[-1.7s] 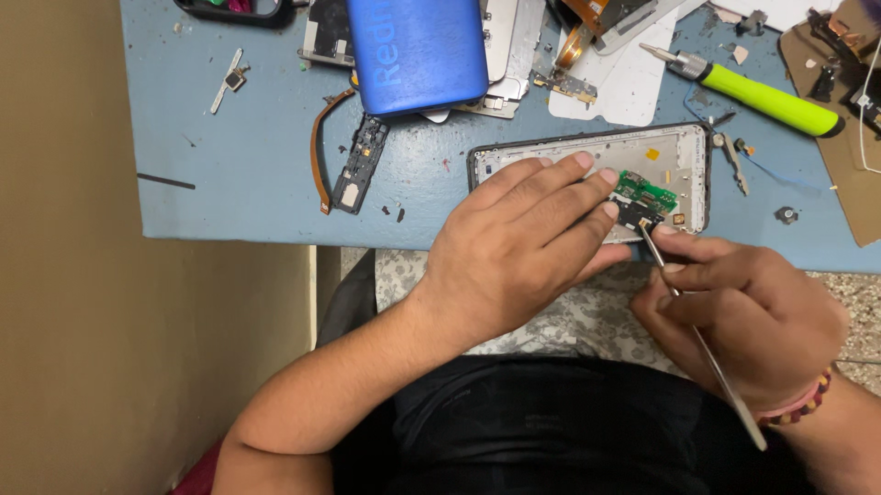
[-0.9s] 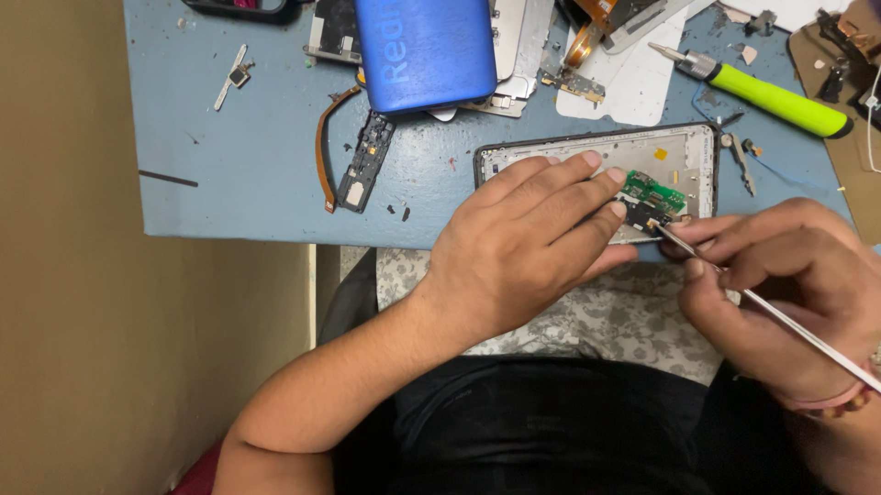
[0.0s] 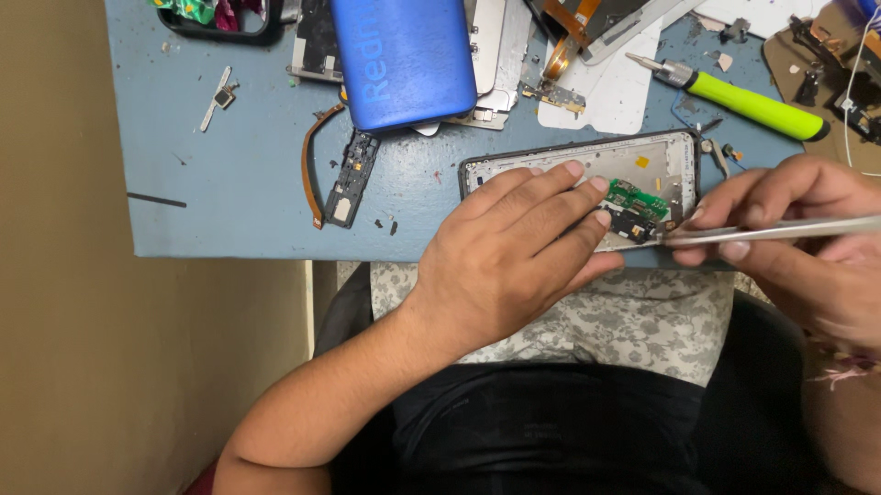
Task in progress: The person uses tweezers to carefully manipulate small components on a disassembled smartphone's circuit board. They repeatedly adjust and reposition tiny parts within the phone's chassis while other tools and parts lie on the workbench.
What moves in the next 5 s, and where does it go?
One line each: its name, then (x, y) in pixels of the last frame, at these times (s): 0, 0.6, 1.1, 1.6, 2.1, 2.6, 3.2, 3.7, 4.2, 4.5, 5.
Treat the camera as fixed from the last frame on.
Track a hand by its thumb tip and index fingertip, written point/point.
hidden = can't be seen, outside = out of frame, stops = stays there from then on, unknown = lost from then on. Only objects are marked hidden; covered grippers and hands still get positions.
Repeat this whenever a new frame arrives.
metal tweezers: (796, 228) (772, 242) (763, 247) (767, 234) (763, 223) (758, 216) (758, 224) (755, 213) (760, 226) (782, 232) (786, 185)
right hand: (740, 242)/(747, 222) (701, 246)/(718, 232) (695, 244)/(715, 231) (696, 237)/(712, 230) (698, 223)/(714, 222) (699, 225)/(709, 220) (702, 223)/(716, 217) (701, 224)/(711, 214) (713, 230)/(736, 211) (718, 236)/(748, 212) (751, 200)/(778, 160)

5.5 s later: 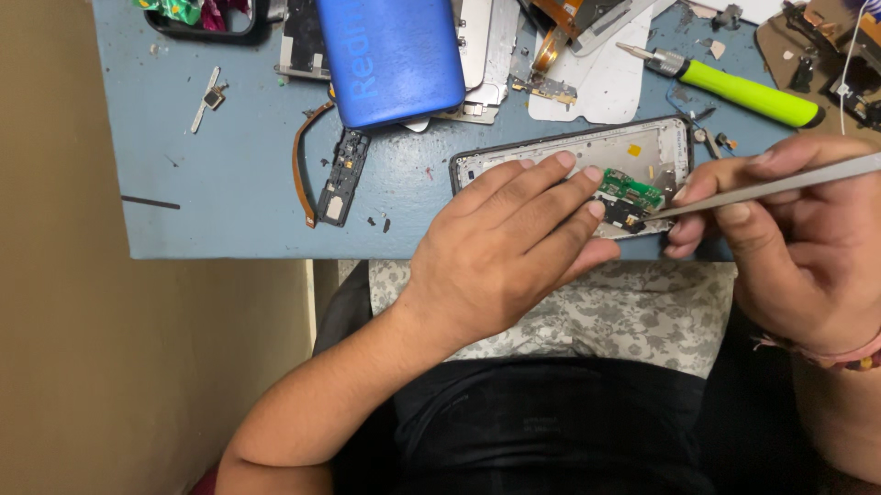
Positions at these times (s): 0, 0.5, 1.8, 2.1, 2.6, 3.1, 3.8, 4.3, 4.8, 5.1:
metal tweezers: (779, 186) (777, 188) (770, 227) (767, 250) (787, 232) (784, 231) (787, 227) (770, 230) (762, 275) (739, 311)
right hand: (735, 205)/(761, 161) (735, 207)/(758, 172) (699, 228)/(745, 206) (686, 237)/(744, 221) (721, 229)/(772, 211) (724, 225)/(776, 209) (717, 227)/(765, 207) (703, 227)/(752, 214) (675, 249)/(723, 254) (654, 259)/(700, 272)

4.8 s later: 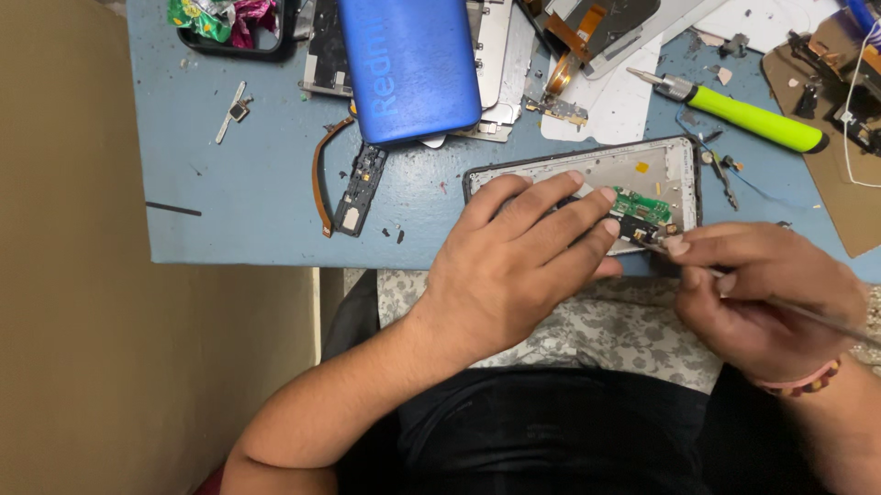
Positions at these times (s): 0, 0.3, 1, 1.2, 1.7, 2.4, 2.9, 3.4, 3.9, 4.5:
metal tweezers: (765, 297) (743, 332) (691, 339) (729, 339) (748, 333) (687, 342) (730, 339) (747, 336) (731, 340) (737, 327)
right hand: (680, 269)/(727, 275) (659, 278)/(704, 292) (639, 276)/(657, 292) (653, 278)/(682, 297) (665, 268)/(707, 292) (637, 272)/(655, 292) (659, 270)/(686, 293) (657, 275)/(704, 287) (654, 274)/(689, 293) (645, 291)/(686, 285)

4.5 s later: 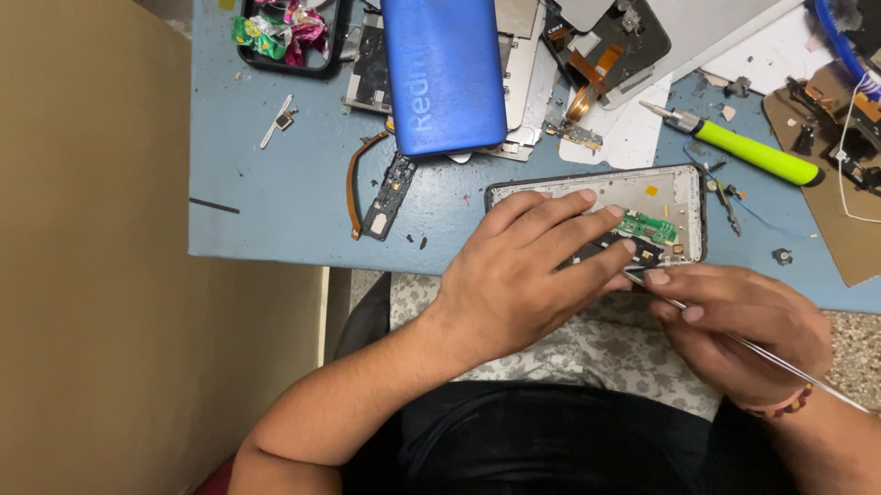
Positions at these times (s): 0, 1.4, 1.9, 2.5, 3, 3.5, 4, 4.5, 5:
metal tweezers: (745, 342) (773, 302) (767, 315) (757, 353) (744, 360) (738, 363) (737, 363) (736, 361) (722, 358)
right hand: (656, 305)/(697, 300) (700, 295)/(764, 288) (692, 293)/(759, 293) (670, 299)/(725, 308) (664, 305)/(713, 319) (662, 305)/(707, 318) (659, 305)/(707, 318) (660, 305)/(708, 318) (663, 298)/(695, 326)

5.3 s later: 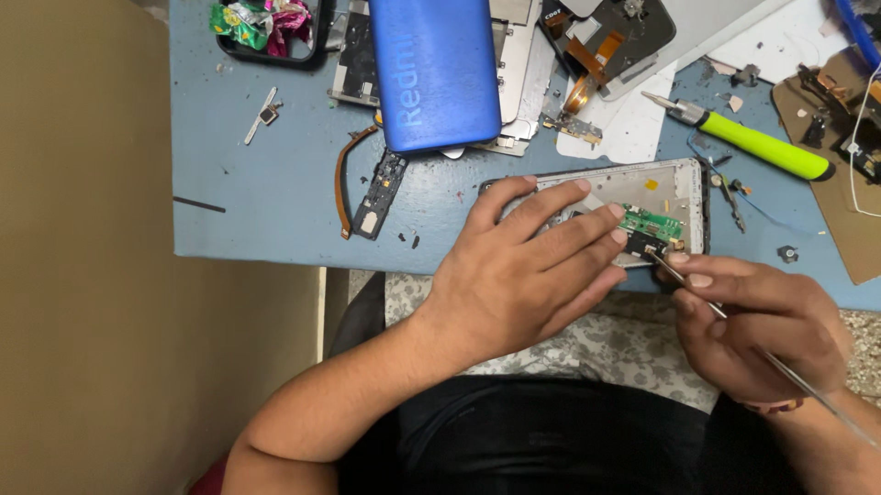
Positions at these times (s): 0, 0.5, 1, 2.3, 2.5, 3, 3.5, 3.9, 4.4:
metal tweezers: (764, 352) (762, 347) (754, 324) (752, 328) (750, 324) (777, 318) (793, 270) (786, 276) (780, 285)
left hand: (617, 277)/(618, 233) (617, 275)/(618, 233) (619, 285)/(617, 237) (596, 289)/(616, 257) (605, 283)/(612, 259) (621, 287)/(622, 240) stops
right hand: (676, 292)/(730, 314) (672, 290)/(727, 307) (672, 307)/(724, 303) (669, 306)/(717, 296) (671, 309)/(712, 301) (704, 280)/(747, 277) (733, 271)/(785, 242) (723, 269)/(777, 248) (712, 266)/(754, 251)

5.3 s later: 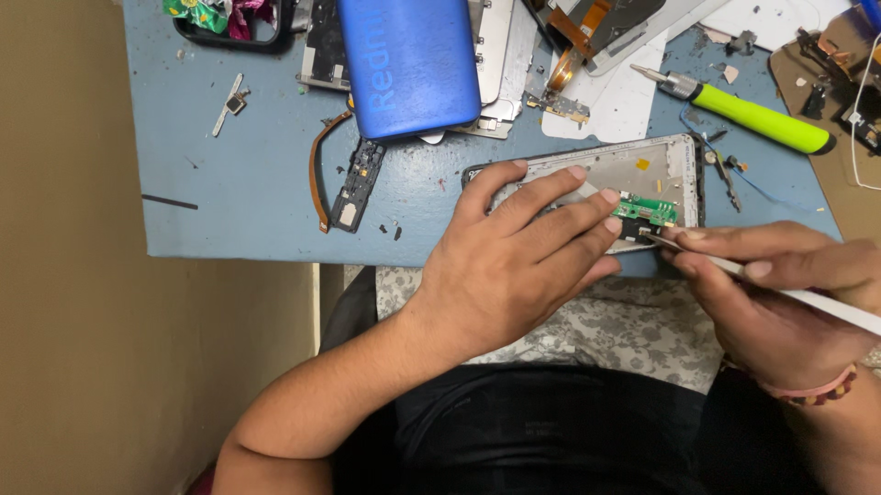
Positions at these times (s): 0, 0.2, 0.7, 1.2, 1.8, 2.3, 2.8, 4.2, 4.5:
metal tweezers: (775, 285) (764, 306) (740, 324) (727, 326) (733, 318) (741, 325) (727, 330) (744, 312) (779, 316)
right hand: (688, 252)/(706, 243) (678, 263)/(718, 282) (663, 272)/(702, 311) (662, 283)/(672, 282) (661, 275)/(693, 299) (656, 279)/(699, 291) (658, 280)/(681, 304) (685, 276)/(687, 238) (731, 267)/(738, 251)

